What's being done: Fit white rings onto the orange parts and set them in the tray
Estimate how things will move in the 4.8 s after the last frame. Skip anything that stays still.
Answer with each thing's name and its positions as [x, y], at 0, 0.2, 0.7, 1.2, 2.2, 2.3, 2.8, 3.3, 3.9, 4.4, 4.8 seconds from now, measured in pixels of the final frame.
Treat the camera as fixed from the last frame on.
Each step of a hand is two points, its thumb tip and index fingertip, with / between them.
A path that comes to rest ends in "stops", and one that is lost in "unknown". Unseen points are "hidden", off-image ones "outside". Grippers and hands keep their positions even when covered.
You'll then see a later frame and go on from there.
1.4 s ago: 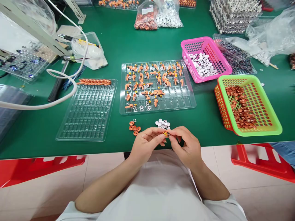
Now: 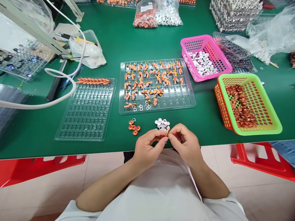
small orange plastic part: [168, 133] [166, 134] [165, 135] [166, 134] [167, 136] [167, 136] [167, 137] [166, 138] [168, 137] [167, 137] [166, 140]

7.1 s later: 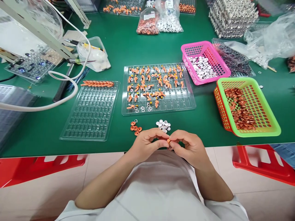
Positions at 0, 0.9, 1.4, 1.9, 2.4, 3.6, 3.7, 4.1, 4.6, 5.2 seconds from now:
small orange plastic part: [169, 142] [167, 143] [167, 148] [165, 149] [166, 146] [165, 136] [165, 134] [168, 133] [169, 131] [170, 134]
left hand: [168, 143]/[170, 139] [169, 146]/[166, 141] [170, 151]/[166, 146] [168, 154]/[165, 151] [167, 150]/[166, 144] [163, 138]/[165, 135] [163, 135]/[165, 134] [166, 133]/[168, 131] [166, 133]/[170, 130] [168, 136]/[173, 133]
right hand: [170, 143]/[169, 143] [169, 142]/[168, 144] [169, 146]/[169, 149] [167, 149]/[168, 153] [168, 145]/[167, 147] [170, 138]/[168, 138] [166, 141]/[169, 138] [168, 137]/[169, 135] [170, 136]/[168, 131] [172, 140]/[171, 135]

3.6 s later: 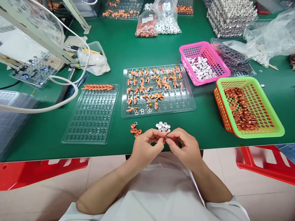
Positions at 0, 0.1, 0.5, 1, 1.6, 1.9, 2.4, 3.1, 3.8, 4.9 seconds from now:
small orange plastic part: [165, 139] [165, 136] [168, 135] [169, 134] [170, 137] [170, 140] [171, 143] [169, 144] stops
left hand: [163, 140]/[165, 138] [163, 138]/[165, 136] [166, 136]/[168, 133] [166, 135]/[170, 133] [168, 138]/[172, 136] [168, 141]/[169, 139] [168, 143]/[171, 144] [164, 143]/[171, 145] [163, 144]/[169, 146] [163, 143]/[168, 145]
right hand: [169, 140]/[168, 140] [166, 143]/[168, 140] [168, 139]/[168, 137] [170, 138]/[168, 133] [171, 142]/[171, 138] [171, 145]/[171, 139] [173, 144]/[171, 140] [172, 145]/[170, 139] [171, 147]/[169, 140] [171, 147]/[169, 141]

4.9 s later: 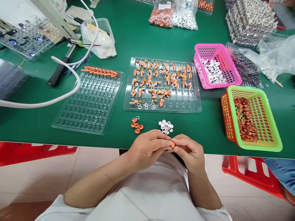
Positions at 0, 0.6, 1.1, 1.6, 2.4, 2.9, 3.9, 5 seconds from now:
small orange plastic part: [172, 145] [171, 145] [171, 146] [170, 143] [168, 141] [168, 140] [169, 143] [168, 143]
left hand: [167, 144]/[173, 147] [165, 145]/[172, 146] [166, 145]/[172, 147] [165, 144]/[176, 139] [168, 142]/[173, 138] [167, 142]/[171, 138] [169, 147]/[170, 142] [171, 148]/[167, 144]
right hand: [174, 148]/[174, 142] [173, 148]/[172, 142] [174, 148]/[172, 142] [174, 146]/[168, 142] [173, 143]/[170, 140] [172, 144]/[167, 138] [173, 146]/[169, 143] [170, 147]/[167, 143]

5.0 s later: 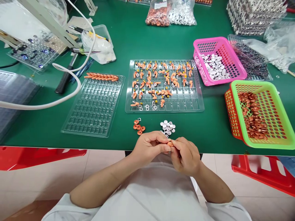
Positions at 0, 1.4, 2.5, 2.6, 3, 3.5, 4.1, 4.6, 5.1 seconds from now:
small orange plastic part: [170, 144] [173, 146] [173, 149] [173, 150] [172, 150] [172, 150] [171, 149] [172, 149] [171, 146]
left hand: [173, 148]/[169, 144] [171, 148]/[174, 147] [167, 148]/[174, 152] [167, 149]/[174, 152] [166, 149]/[174, 152] [166, 149]/[173, 153] [167, 148]/[173, 152] [166, 148]/[172, 151] [167, 149]/[172, 149]

